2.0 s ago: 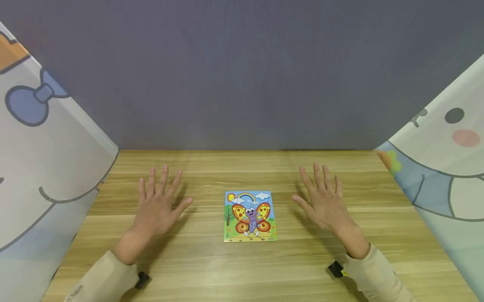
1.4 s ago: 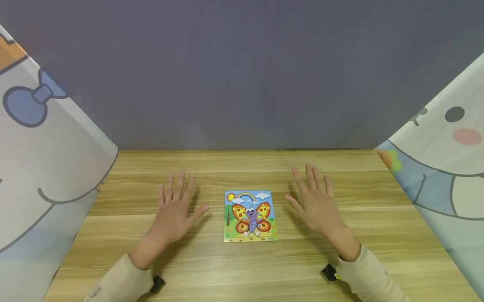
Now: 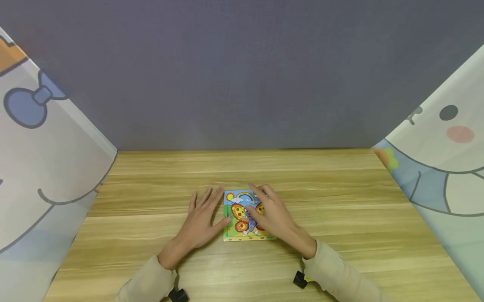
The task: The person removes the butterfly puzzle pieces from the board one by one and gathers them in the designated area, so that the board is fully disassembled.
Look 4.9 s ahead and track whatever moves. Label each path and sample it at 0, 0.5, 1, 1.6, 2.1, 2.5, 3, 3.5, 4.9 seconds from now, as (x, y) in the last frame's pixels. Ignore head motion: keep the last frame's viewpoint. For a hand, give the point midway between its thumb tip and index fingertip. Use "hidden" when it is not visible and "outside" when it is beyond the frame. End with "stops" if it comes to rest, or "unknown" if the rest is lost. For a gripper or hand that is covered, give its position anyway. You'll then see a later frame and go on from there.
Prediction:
sun and cloud puzzle piece: (234, 199) (234, 199) (234, 199) (234, 199) (235, 198) (236, 198) (236, 199) (237, 198) (262, 188)
right hand: (246, 198) (238, 201) (235, 207) (234, 208) (235, 207) (236, 204) (236, 202) (236, 203) (265, 191)

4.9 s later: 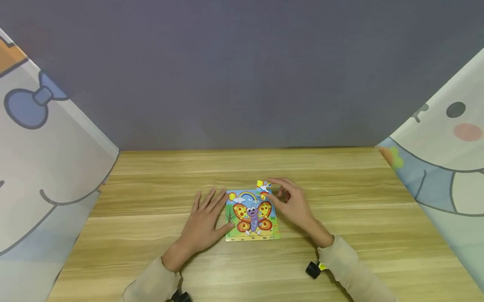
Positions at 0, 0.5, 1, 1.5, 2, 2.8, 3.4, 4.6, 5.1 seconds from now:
sun and cloud puzzle piece: (264, 188) (277, 187) (282, 188) stops
right hand: (267, 191) (283, 188) (289, 188) (290, 188) (289, 188) (290, 188) (292, 187) (258, 202) (246, 211)

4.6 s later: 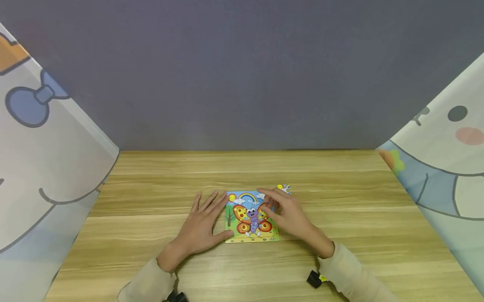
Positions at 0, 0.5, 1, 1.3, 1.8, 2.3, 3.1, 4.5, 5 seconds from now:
right hand: (258, 204) (246, 212) (241, 218) (238, 221) (236, 223) (236, 223) (237, 223) (243, 217) (244, 215)

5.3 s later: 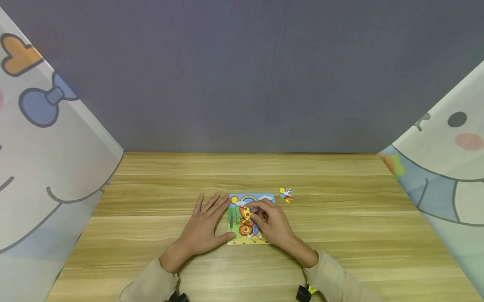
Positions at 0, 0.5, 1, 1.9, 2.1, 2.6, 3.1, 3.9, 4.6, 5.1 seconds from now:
tree and upper wing puzzle piece: (244, 214) (254, 211) (266, 211) (286, 212) (288, 211) stops
right hand: (247, 216) (258, 212) (271, 212) (293, 213) stops

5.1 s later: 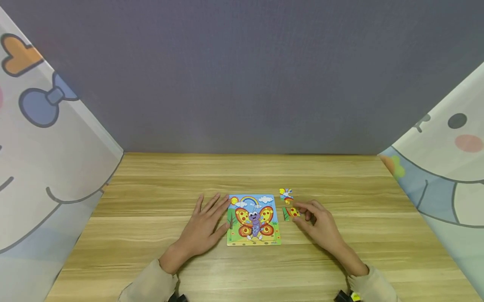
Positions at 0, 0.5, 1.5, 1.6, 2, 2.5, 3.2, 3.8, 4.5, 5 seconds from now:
right hand: (296, 216) (294, 216) (260, 224) (257, 225) (245, 227) (237, 235) (236, 237) (236, 236) stops

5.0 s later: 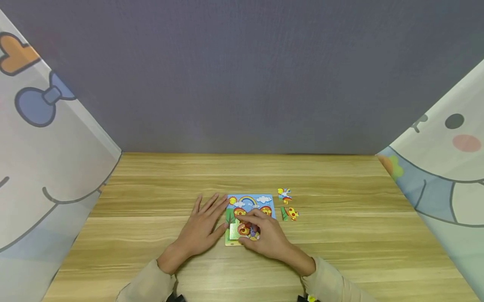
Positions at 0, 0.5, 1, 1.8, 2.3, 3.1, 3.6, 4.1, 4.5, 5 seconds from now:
grass and lower wing puzzle piece: (239, 232) (240, 229) (243, 228) (264, 227) (278, 227) (291, 232) stops
right hand: (236, 234) (237, 231) (240, 229) (263, 229) (278, 229) (294, 233) (295, 235) (296, 235) (296, 235) (292, 229)

